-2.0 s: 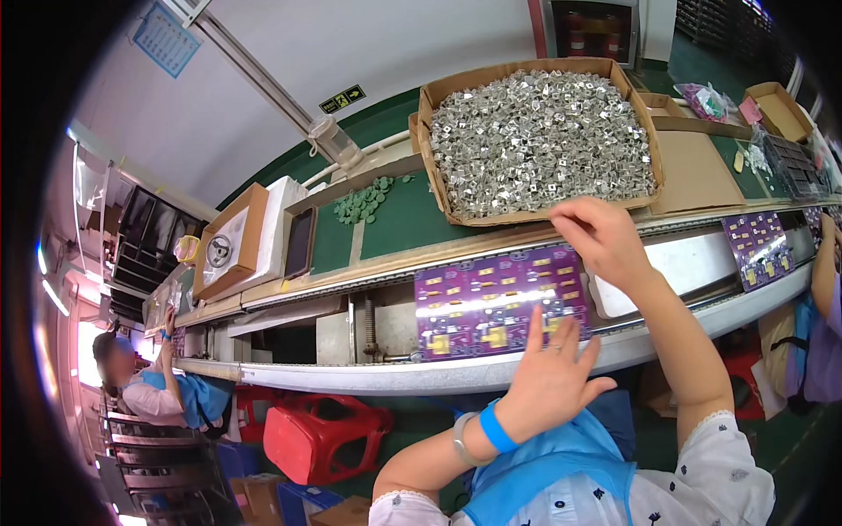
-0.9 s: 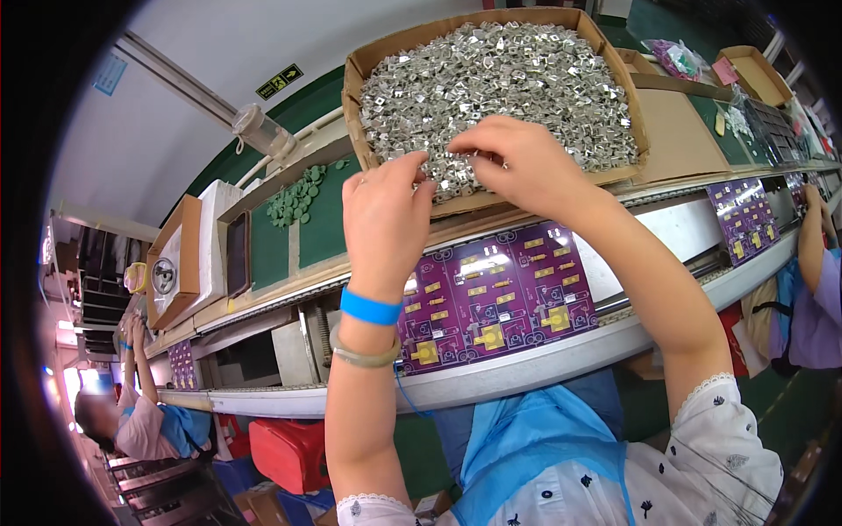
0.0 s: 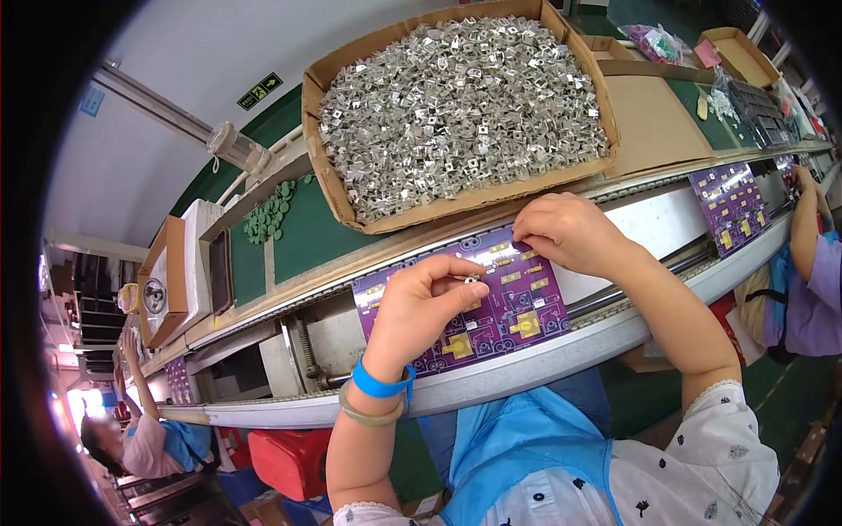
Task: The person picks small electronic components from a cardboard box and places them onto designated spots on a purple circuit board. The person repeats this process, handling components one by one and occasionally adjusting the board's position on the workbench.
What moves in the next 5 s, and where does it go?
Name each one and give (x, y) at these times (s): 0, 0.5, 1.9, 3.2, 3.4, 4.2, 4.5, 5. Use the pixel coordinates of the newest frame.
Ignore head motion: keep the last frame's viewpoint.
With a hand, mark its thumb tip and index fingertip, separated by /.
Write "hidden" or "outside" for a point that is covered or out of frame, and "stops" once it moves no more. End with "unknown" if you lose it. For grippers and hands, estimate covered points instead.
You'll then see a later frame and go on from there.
small metal terminal: (471, 280) (485, 263) stops
small metal terminal: hidden hidden hidden (454, 142) (435, 171) (450, 259) stops
small metal terminal: hidden hidden hidden (412, 154) (381, 224) (422, 287) stops
left hand: (482, 290)/(482, 267) (470, 269)/(481, 256) (484, 272)/(489, 252) (416, 162)/(406, 151) (390, 230)/(386, 217) (424, 296)/(422, 281) (427, 296)/(425, 281) (426, 194)/(420, 185)
right hand: (528, 242)/(523, 237) (535, 233)/(527, 225) (503, 146)/(495, 139) (463, 154)/(461, 137) (453, 171)/(443, 160) (468, 257)/(463, 254) (465, 259)/(462, 251) (450, 170)/(452, 166)

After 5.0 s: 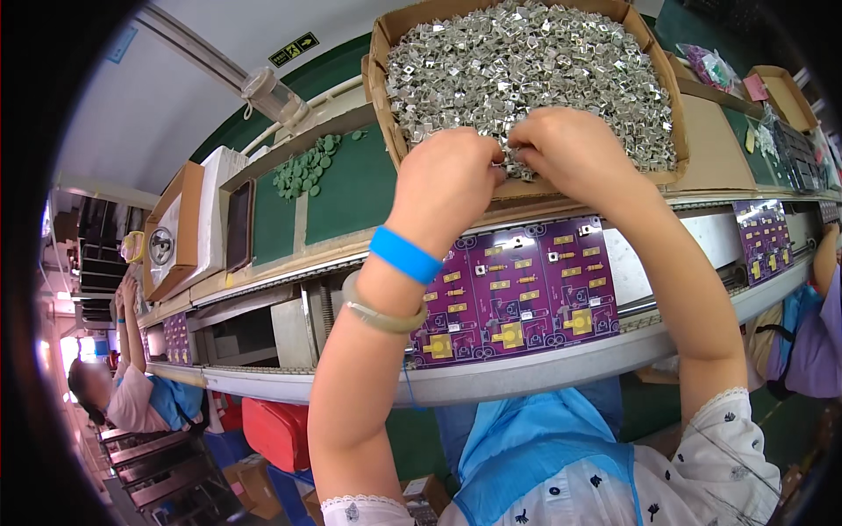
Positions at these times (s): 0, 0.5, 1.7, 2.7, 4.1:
small metal terminal: hidden (507, 139) (453, 252) hidden (446, 253)
small metal terminal: hidden (494, 150) (411, 281) stops
left hand: (498, 171)/(490, 160) (492, 161)/(490, 145) (413, 285)/(413, 272) (329, 183)/(313, 178) (553, 381)/(570, 369)
right hand: (522, 152)/(523, 148) (517, 144)/(509, 133) (457, 259)/(453, 238) (326, 171)/(323, 165) (626, 295)/(619, 281)

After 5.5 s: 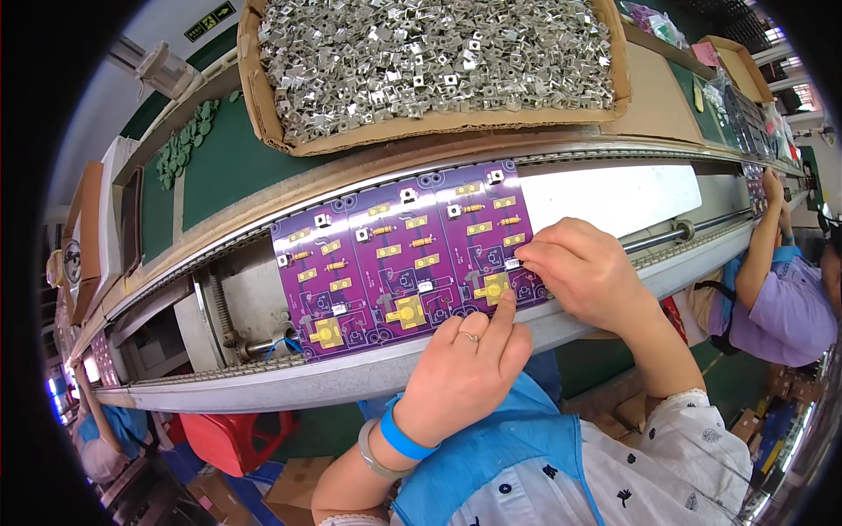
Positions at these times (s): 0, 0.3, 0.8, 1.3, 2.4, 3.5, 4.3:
green disc component: hidden hidden (485, 312) (441, 280) (439, 280) (433, 284) hidden
left hand: (503, 348)/(508, 331) (496, 356)/(520, 332) (470, 368)/(464, 336) (475, 353)/(451, 307) (478, 353)/(455, 307) (416, 396)/(410, 320) (426, 385)/(383, 334)
right hand: (539, 269)/(528, 256) (531, 303)/(522, 265) (494, 313)/(484, 299) (478, 293)/(460, 271) (473, 286)/(450, 268) (465, 326)/(447, 308) (379, 296)/(365, 284)

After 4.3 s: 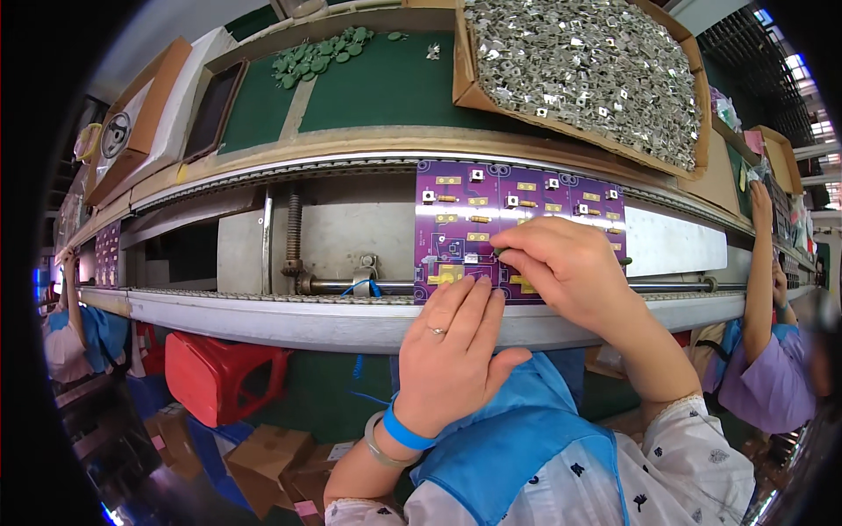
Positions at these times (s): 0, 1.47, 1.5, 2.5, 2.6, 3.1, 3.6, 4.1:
purple circuit board: (526, 234) (526, 234) (526, 234) (526, 234) (529, 235) (557, 236) (571, 239) (551, 236)
green disc component: (500, 251) (482, 261) stops
left hand: (530, 347)/(500, 293) (530, 342)/(498, 296) (530, 341)/(498, 296) (594, 303)/(628, 263) (583, 284)/(620, 250) (576, 275)/(609, 251) (574, 276)/(610, 250) (582, 285)/(613, 254)
right hand: (511, 257)/(502, 242) (493, 268)/(490, 256) (492, 269)/(489, 256) (640, 208)/(585, 242) (633, 206)/(578, 241) (630, 204)/(573, 240) (632, 206)/(575, 239) (627, 211)/(586, 242)

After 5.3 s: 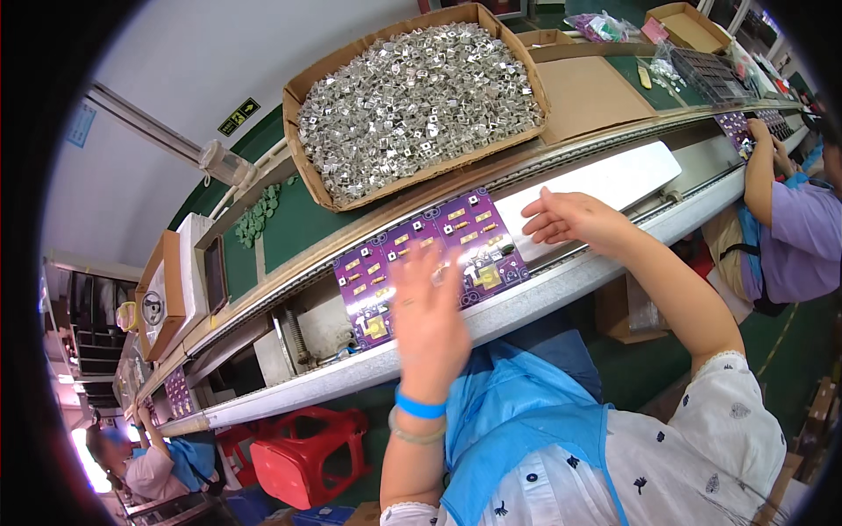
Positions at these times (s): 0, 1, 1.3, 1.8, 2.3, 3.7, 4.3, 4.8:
purple circuit board: (428, 270) (618, 188) (673, 165) (680, 158) stops
purple circuit board: (179, 392) (179, 392) (179, 392) (179, 392) (179, 392) (209, 374) (291, 331) (422, 270)
left hand: (441, 299)/(455, 251) (526, 183)/(523, 199) (621, 146)/(611, 166) (566, 220)/(582, 224) (213, 379)/(214, 382) (257, 365)/(249, 391) (401, 355)/(361, 336) (527, 311)/(513, 272)
right hand: (541, 188)/(525, 216) (539, 387)/(521, 380) (561, 369)/(545, 362) (597, 315)/(588, 317) (456, 321)/(452, 323) (441, 337)/(437, 333) (444, 345)/(435, 339) (445, 167)/(440, 164)

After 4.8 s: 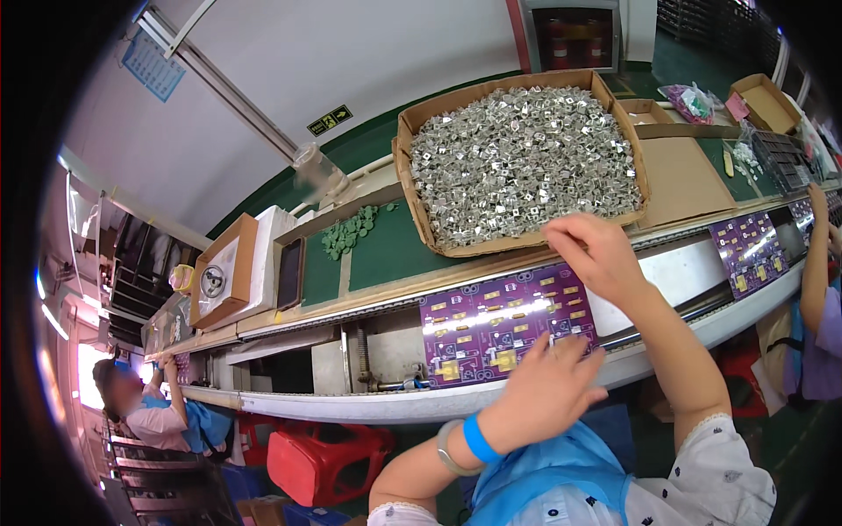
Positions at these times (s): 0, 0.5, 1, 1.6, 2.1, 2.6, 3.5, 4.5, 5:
small metal terminal: hidden hidden (475, 200) (425, 314) (434, 320) (439, 318) (434, 321) hidden hidden
small metal terminal: hidden hidden (514, 205) (463, 294) hidden hidden (461, 300) stops
left hand: (596, 384)/(592, 346) (483, 215)/(466, 212) (476, 202)/(464, 202) (421, 320)/(421, 307) (434, 326)/(430, 315) (435, 328)/(432, 314) (431, 330)/(431, 312) (489, 226)/(483, 226) (475, 218)/(469, 203)
right hand: (554, 238)/(549, 233) (524, 214)/(522, 212) (520, 210)/(516, 197) (469, 302)/(472, 295) (475, 302)/(474, 299) (475, 300)/(475, 298) (466, 305)/(470, 296) (500, 209)/(500, 200) (514, 288)/(512, 278)

